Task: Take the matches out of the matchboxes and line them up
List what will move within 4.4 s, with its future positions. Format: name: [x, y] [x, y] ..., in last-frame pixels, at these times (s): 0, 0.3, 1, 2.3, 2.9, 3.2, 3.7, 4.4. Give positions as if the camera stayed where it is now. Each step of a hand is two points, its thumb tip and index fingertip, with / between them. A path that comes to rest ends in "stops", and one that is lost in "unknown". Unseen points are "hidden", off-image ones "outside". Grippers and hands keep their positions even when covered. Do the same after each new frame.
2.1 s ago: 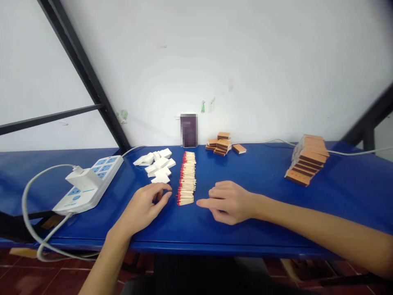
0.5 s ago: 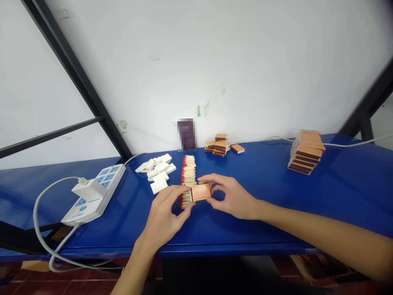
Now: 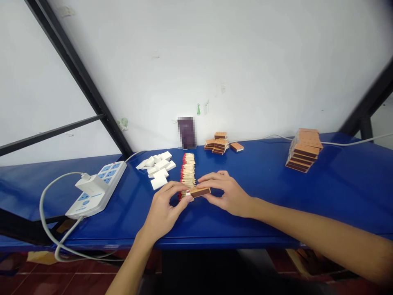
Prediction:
orange matchbox: [200, 192] [200, 188] [193, 197] [237, 144] stops
white matchbox tray: [188, 193] [188, 187] [181, 198] [186, 197] [186, 196] [188, 195] [187, 194] [160, 184]
left hand: [190, 195]/[190, 191] [183, 193]/[181, 175] [184, 205]/[184, 190] [183, 202]/[183, 190] [183, 202]/[183, 189] [184, 201]/[183, 188] [184, 200]/[183, 188] [171, 188]/[167, 174]
right hand: [205, 196]/[196, 190] [201, 193]/[197, 185] [197, 206]/[189, 190] [238, 138]/[244, 136] [299, 147]/[297, 140] [291, 159]/[294, 144] [297, 166]/[304, 146] [291, 166]/[301, 149]

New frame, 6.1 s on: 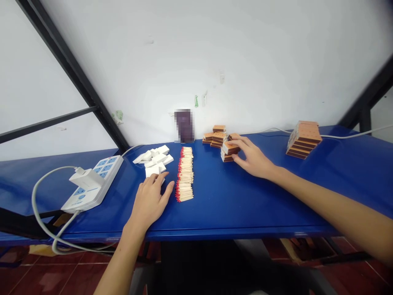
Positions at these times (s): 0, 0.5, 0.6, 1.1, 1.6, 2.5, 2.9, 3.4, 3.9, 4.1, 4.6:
orange matchbox: [232, 144] [231, 149] [227, 156] [214, 170] [188, 177] [190, 175] [190, 175] [194, 176] [201, 174] [214, 146] [236, 135]
orange matchbox: [232, 149] [230, 154] [225, 163] [223, 165] stops
white matchbox tray: hidden hidden hidden hidden [177, 181] [178, 176] [179, 176] [181, 177] stops
left hand: [172, 181]/[169, 173] [160, 179]/[164, 179] [160, 180]/[163, 179] [176, 185]/[179, 182] [177, 185]/[179, 170] [177, 182]/[178, 169] stops
right hand: [234, 155]/[227, 144] [232, 157]/[227, 149] [229, 164]/[222, 157] [219, 172]/[208, 164] [190, 181]/[187, 174] [191, 183]/[191, 171] [192, 182]/[191, 173] [197, 183]/[197, 174] [205, 179]/[204, 171] [218, 152]/[216, 144] [239, 135]/[240, 134]

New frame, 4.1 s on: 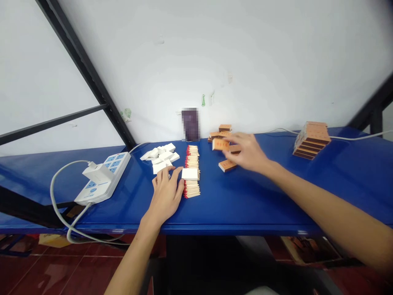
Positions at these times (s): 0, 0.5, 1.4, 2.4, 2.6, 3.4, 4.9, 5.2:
orange matchbox: [220, 144] [241, 134] stops
orange matchbox: [227, 165] [227, 165] [226, 164] [217, 171] [212, 174] [200, 191] [236, 134] [242, 127]
white matchbox tray: [190, 174] [191, 173] [162, 173] [163, 168] [155, 168] stops
white matchbox tray: hidden hidden hidden [209, 173] [204, 176] [187, 193] stops
left hand: [181, 179]/[183, 169] [182, 178]/[184, 168] [168, 173]/[162, 163] [174, 177]/[172, 168] [181, 181]/[184, 167] [189, 198]/[193, 186] [183, 199]/[186, 186] [183, 200]/[185, 187]
right hand: [225, 150]/[223, 142] [244, 134]/[246, 134] [228, 161]/[222, 161] [220, 177]/[209, 167] [216, 180]/[207, 172] [199, 184]/[198, 192] [236, 141]/[234, 131] [241, 126]/[244, 121]

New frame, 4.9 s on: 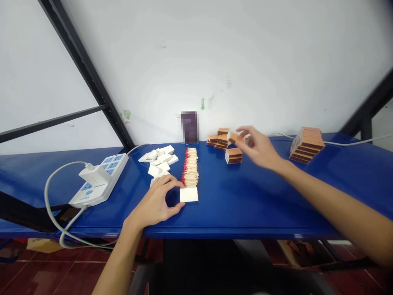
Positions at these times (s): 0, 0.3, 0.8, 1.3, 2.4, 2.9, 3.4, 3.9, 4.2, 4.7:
orange matchbox: [236, 138] [241, 131] [237, 135] stops
orange matchbox: [234, 152] [234, 152] [234, 151] [233, 152] [233, 153] [228, 157] [221, 166] [219, 171] [218, 172] [203, 177]
white matchbox tray: [189, 194] [189, 194] [189, 195] [189, 195] [154, 182] [157, 185] [157, 185] [157, 185] [157, 185] hidden
white matchbox tray: hidden hidden hidden hidden hidden hidden [211, 168] [209, 173] [209, 174] [193, 178]
left hand: [182, 202]/[185, 189] [182, 203]/[185, 190] [182, 204]/[185, 191] [181, 203]/[185, 190] [158, 175]/[149, 168] [174, 184]/[173, 183] [187, 208]/[171, 203] [184, 206]/[172, 204] [184, 207]/[172, 205] [180, 187]/[180, 172]
right hand: [236, 144]/[234, 135] [240, 129]/[243, 125] [237, 157]/[231, 149] [235, 160]/[227, 153] [233, 157]/[229, 151] [230, 163]/[222, 156] [227, 170]/[218, 166] [225, 176]/[217, 171] [224, 177]/[216, 170] [207, 182]/[203, 175]

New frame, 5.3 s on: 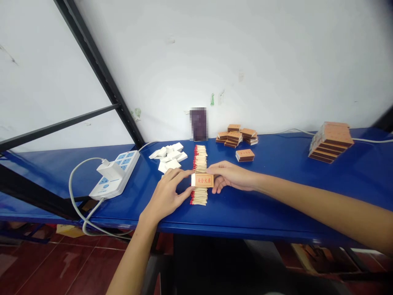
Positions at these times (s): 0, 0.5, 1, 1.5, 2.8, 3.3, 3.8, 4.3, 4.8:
orange matchbox: [204, 180] [207, 182] [223, 176] [259, 128] [249, 127] stops
orange matchbox: [245, 154] [245, 154] [245, 154] [245, 154] [245, 154] [245, 154] [245, 156] [235, 167] [206, 212]
white matchbox tray: [193, 180] [196, 182] [199, 181] [199, 179] [166, 164] [162, 168] stops
white matchbox tray: hidden hidden hidden hidden hidden hidden hidden [225, 169] [192, 215]
left hand: [193, 186]/[194, 173] [195, 188]/[197, 175] [193, 187]/[194, 175] [192, 186]/[194, 174] [164, 170]/[158, 163] [166, 172]/[159, 161] [163, 168]/[162, 161] [160, 167]/[164, 164] [188, 215]/[193, 197]
right hand: [202, 170]/[203, 179] [210, 191]/[206, 180] [227, 184]/[222, 174] [257, 129]/[261, 130] [202, 209]/[205, 213] [224, 186]/[224, 187] [238, 160]/[237, 152] [229, 176]/[225, 163] [203, 224]/[199, 211]

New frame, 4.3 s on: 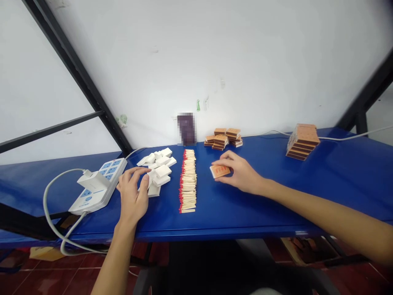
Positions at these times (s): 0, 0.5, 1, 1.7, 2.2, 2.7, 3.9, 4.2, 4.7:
orange matchbox: [220, 170] [193, 217] [191, 214] [190, 145] [194, 148] [200, 148] [228, 127] stops
orange matchbox: [229, 163] [229, 163] [229, 163] [229, 163] [229, 163] [229, 163] [229, 163] [228, 164] [200, 147]
white matchbox tray: [212, 172] [180, 221] [180, 214] [184, 146] [187, 149] [188, 150] [153, 156] [151, 157] hidden
left hand: [147, 175]/[152, 172] [176, 222]/[180, 203] [179, 221]/[180, 204] [185, 149]/[184, 146] [185, 151]/[185, 149] [185, 152]/[184, 151] [156, 153]/[153, 154] [152, 151]/[151, 153] [182, 138]/[183, 144]
right hand: [216, 179]/[212, 166] [191, 230]/[187, 216] [186, 209]/[188, 218] [190, 149]/[188, 145] [196, 152]/[195, 149] [202, 151]/[202, 149] [226, 132]/[224, 127] [225, 169]/[220, 161] [200, 152]/[194, 145]

